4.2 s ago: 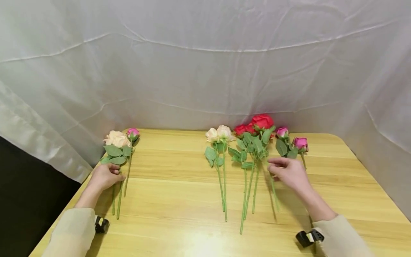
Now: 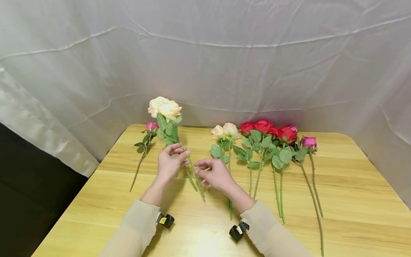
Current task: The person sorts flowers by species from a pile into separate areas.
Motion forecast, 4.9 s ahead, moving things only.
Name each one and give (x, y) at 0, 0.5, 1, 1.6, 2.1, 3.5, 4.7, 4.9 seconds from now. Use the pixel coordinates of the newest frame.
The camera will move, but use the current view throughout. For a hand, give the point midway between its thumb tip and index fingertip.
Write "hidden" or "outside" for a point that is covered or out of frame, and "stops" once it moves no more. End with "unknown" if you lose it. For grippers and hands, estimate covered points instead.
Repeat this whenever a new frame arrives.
cream rose: (178, 141) (179, 143) (182, 145) (183, 138) (191, 132) (227, 158) stops
cream rose: (171, 138) (172, 143) (164, 146) (158, 157) stops
left hand: (187, 148) (186, 148) (186, 147) (189, 145) (197, 145) (229, 171) (178, 151) (163, 152)
right hand: (196, 168) (196, 168) (197, 168) (197, 170) (201, 170) (228, 192) (233, 185) (233, 183)

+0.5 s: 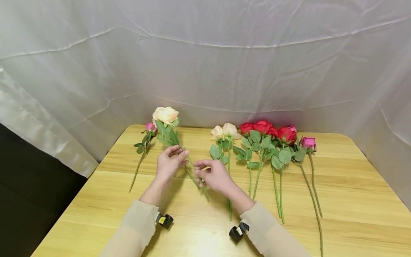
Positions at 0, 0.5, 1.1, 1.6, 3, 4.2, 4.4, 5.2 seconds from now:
cream rose: (179, 143) (181, 145) (182, 138) (190, 133) (227, 158) (227, 159) (227, 159) (225, 156)
cream rose: (171, 143) (163, 146) (158, 157) (158, 157) (158, 157) (158, 157) (158, 157) (153, 162)
left hand: (185, 149) (185, 148) (188, 146) (196, 145) (228, 171) (177, 152) (162, 152) (156, 169)
right hand: (195, 168) (196, 169) (196, 170) (201, 171) (228, 192) (232, 185) (233, 183) (233, 175)

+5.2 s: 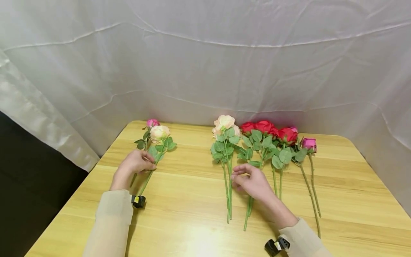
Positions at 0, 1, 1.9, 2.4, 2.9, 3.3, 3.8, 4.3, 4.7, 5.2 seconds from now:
cream rose: (158, 158) (160, 159) (166, 151) (190, 140) (199, 143) (201, 144) (208, 137) (232, 134) (235, 146) (233, 156)
left hand: (157, 165) (157, 167) (167, 152) (189, 145) (199, 148) (201, 148) (198, 145) (166, 133) (147, 140) (141, 154)
right hand: (234, 174) (239, 163) (226, 147) (206, 159) (202, 166) (203, 167) (208, 164) (227, 161) (234, 166) (233, 175)

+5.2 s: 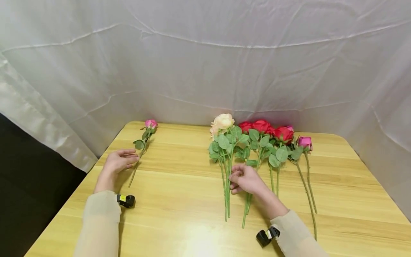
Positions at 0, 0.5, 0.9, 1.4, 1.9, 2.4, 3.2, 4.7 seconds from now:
pink rosebud: (144, 147) (144, 147) (144, 150) (148, 150) (153, 140) (184, 134) (227, 154) hidden
left hand: (139, 154) (141, 157) (140, 159) (144, 157) (154, 148) (184, 147) (222, 172) unknown
right hand: (231, 173) (229, 176) (229, 176) (231, 173) (238, 161) (243, 148) (227, 157) unknown

